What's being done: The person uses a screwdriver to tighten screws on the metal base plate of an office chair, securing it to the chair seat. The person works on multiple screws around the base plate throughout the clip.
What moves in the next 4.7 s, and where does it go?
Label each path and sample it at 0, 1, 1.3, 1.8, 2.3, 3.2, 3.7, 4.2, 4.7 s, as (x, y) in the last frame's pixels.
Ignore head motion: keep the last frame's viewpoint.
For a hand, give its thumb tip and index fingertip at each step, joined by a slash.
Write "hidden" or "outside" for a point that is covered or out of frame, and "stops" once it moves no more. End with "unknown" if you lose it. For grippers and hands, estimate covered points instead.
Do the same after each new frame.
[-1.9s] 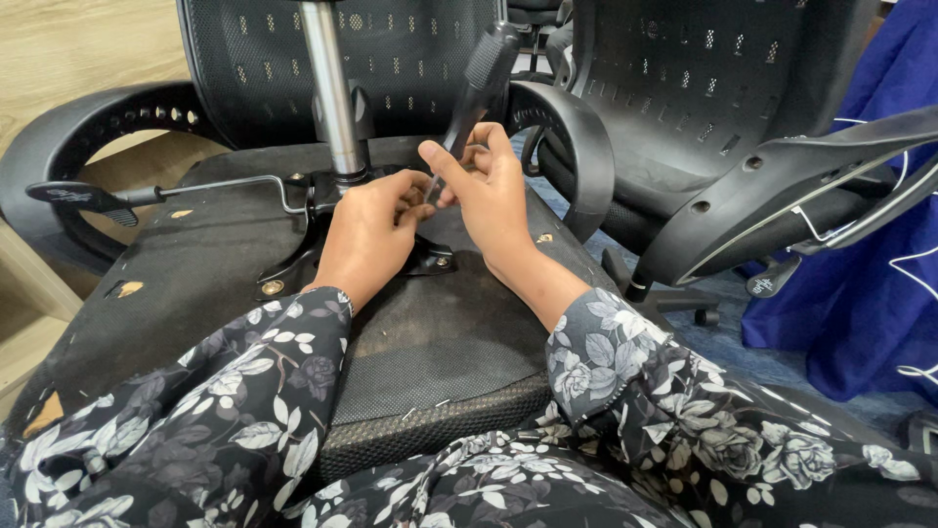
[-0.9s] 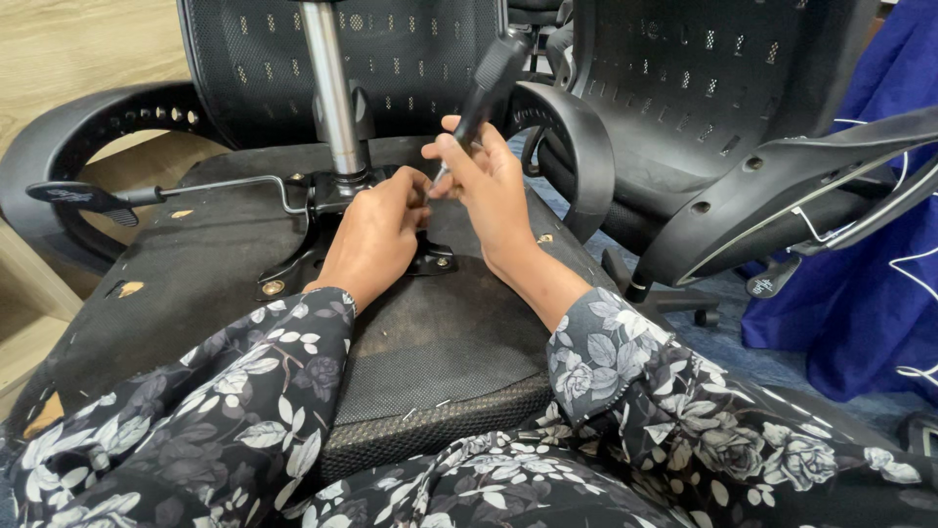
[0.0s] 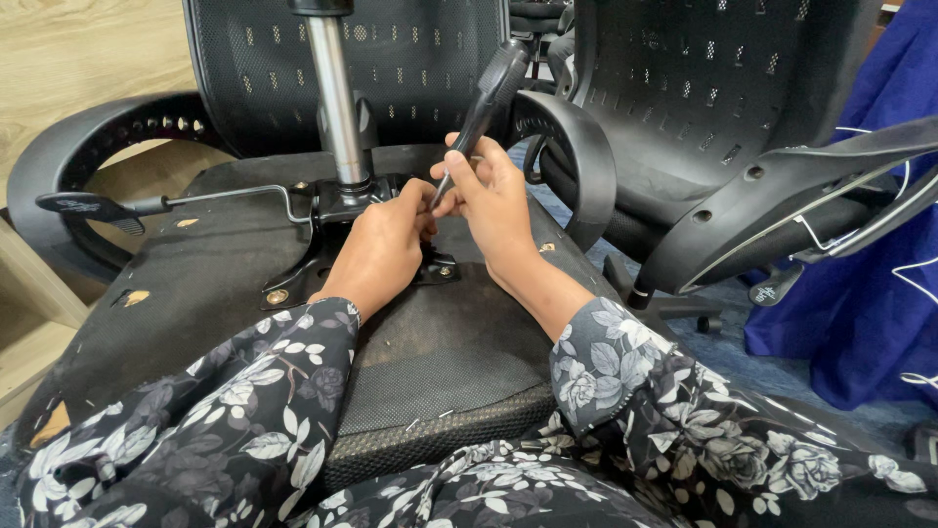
black-handled screwdriver: (471, 132) (455, 124) (488, 156) (464, 133) (464, 131) (469, 136) (472, 139) (459, 144) (467, 138)
left hand: (416, 222)/(429, 204) (429, 206)/(431, 212) (425, 222)/(433, 219) (427, 219)/(430, 204) (426, 234)/(429, 196) (393, 208)/(418, 184) (415, 222)/(421, 199) (411, 211)/(420, 195) (417, 221)/(421, 195)
right hand: (452, 156)/(449, 142) (443, 157)/(441, 147) (447, 154)/(449, 158) (440, 158)/(437, 145) (462, 151)/(446, 144) (467, 146)/(454, 147) (469, 136)/(444, 139) (439, 146)/(457, 155) (464, 144)/(458, 121)

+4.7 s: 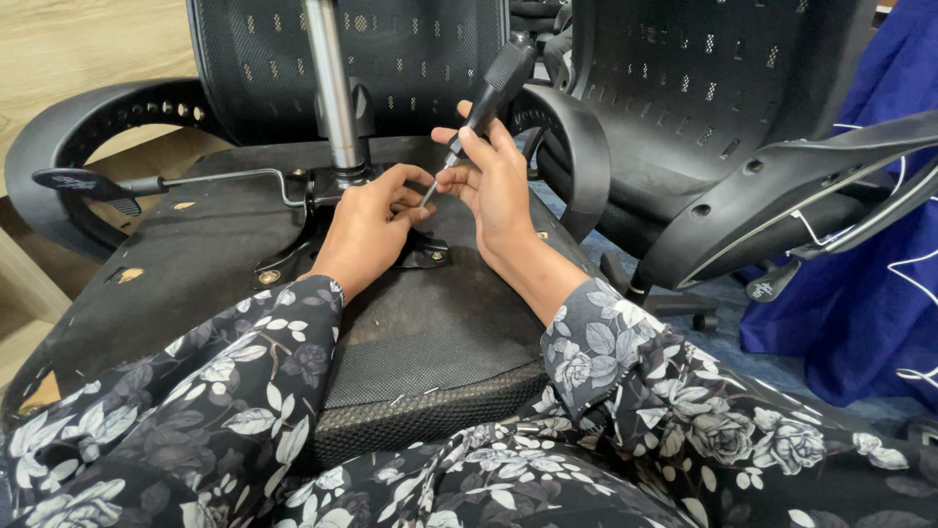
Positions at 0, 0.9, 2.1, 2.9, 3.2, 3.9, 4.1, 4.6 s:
black-handled screwdriver: (472, 126) (497, 153) (498, 153) (497, 144) (495, 144) (503, 146) (498, 146) (483, 145)
left hand: (420, 209)/(425, 183) (431, 216)/(432, 191) (429, 212)/(434, 194) (426, 215)/(436, 197) (437, 216)/(435, 197) (424, 210)/(435, 195) (436, 218)/(431, 191) (410, 203)/(423, 191)
right hand: (469, 131)/(463, 109) (467, 148)/(490, 164) (475, 160)/(476, 145) (484, 149)/(468, 147) (474, 147)/(470, 160) (489, 153)/(469, 141) (479, 144)/(468, 153) (461, 162)/(460, 140)

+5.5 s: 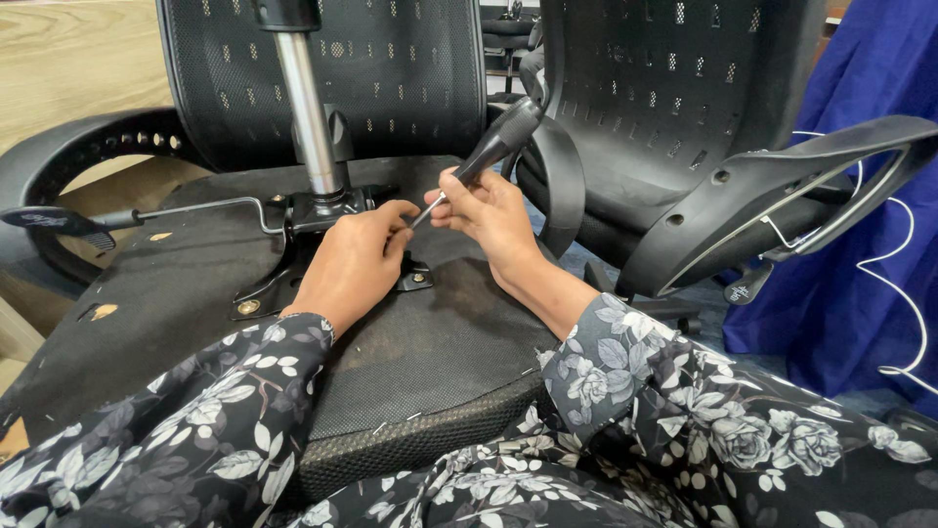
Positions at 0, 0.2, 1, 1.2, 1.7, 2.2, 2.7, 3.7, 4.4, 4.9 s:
right hand: (448, 177)/(442, 182) (440, 182)/(444, 198) (469, 182)/(440, 166) (459, 176)/(443, 175) (455, 170)/(450, 173) (445, 174)/(445, 186) (445, 189)/(434, 166) (454, 177)/(438, 167) (453, 177)/(440, 170) (456, 182)/(449, 156)

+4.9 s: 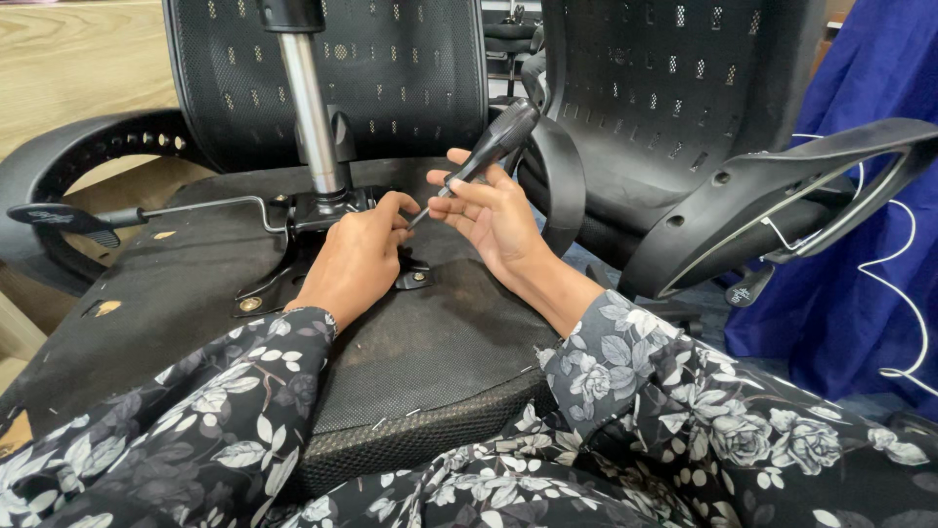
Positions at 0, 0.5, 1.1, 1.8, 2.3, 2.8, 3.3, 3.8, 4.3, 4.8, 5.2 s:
black-handled screwdriver: (471, 169) (477, 174) (473, 169) (472, 170) (479, 172) (475, 168) (469, 162) (485, 179) (488, 185) (478, 176) (479, 181)
left hand: (397, 231)/(409, 209) (411, 237)/(410, 208) (415, 233)/(413, 205) (410, 230)/(410, 202) (400, 229)/(412, 204) (417, 237)/(411, 207) (411, 233)/(420, 211) (409, 236)/(420, 208) (416, 237)/(422, 210) (418, 237)/(419, 213) (410, 241)/(405, 193)
right hand: (460, 183)/(452, 157) (452, 174)/(467, 183) (449, 176)/(460, 185) (459, 182)/(447, 167) (455, 185)/(445, 163) (455, 178)/(444, 183) (469, 172)/(449, 164) (476, 183)/(462, 165) (465, 176)/(464, 190) (472, 183)/(453, 168) (457, 177)/(463, 189)

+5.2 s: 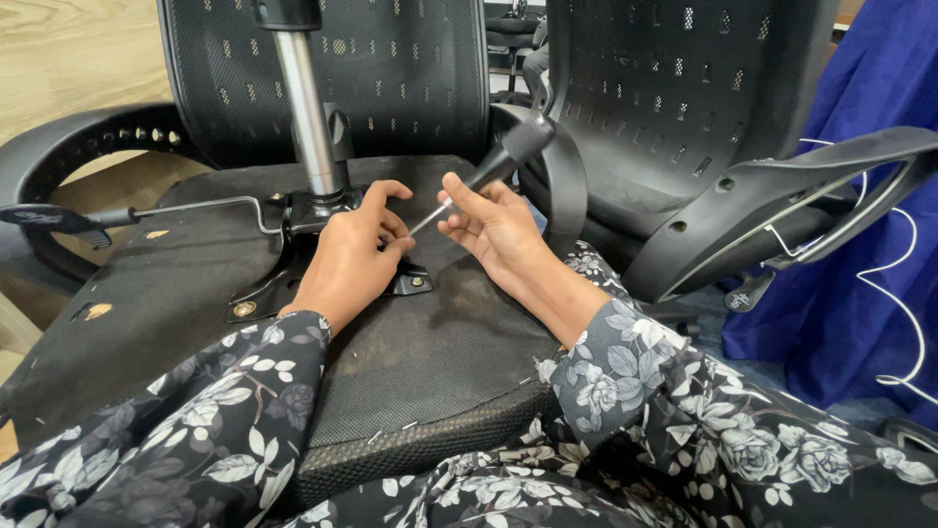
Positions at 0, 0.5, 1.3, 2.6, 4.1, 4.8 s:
left hand: (407, 242)/(402, 194) (386, 229)/(404, 193) (409, 239)/(407, 207) (339, 203)/(366, 200) (347, 207)/(373, 209) (348, 207)/(374, 210)

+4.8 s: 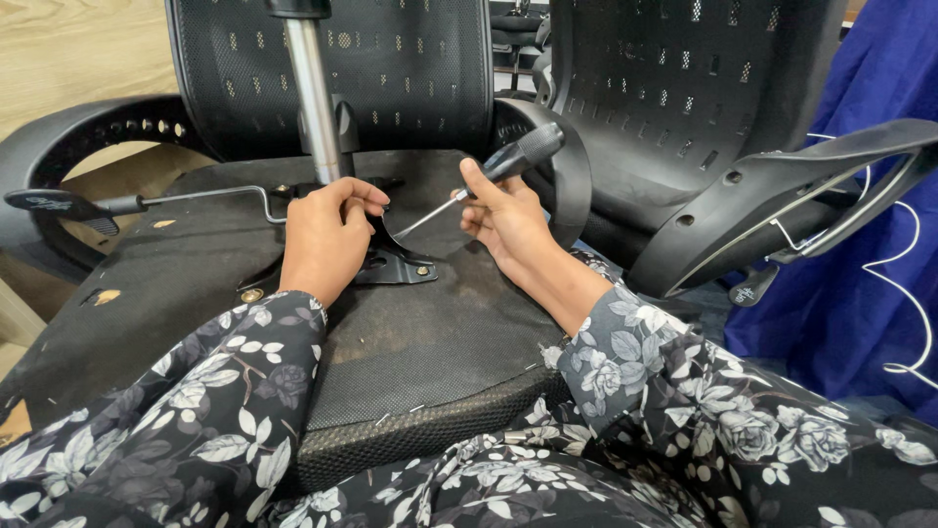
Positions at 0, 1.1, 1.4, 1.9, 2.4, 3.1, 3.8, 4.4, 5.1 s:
right hand: (470, 168)/(475, 180) (474, 171)/(456, 174) (466, 167)/(466, 195) (467, 174)/(463, 186) (477, 174)/(466, 183) (476, 177)/(462, 178) (479, 169)/(464, 179) (483, 168)/(459, 167) (477, 165)/(458, 172)

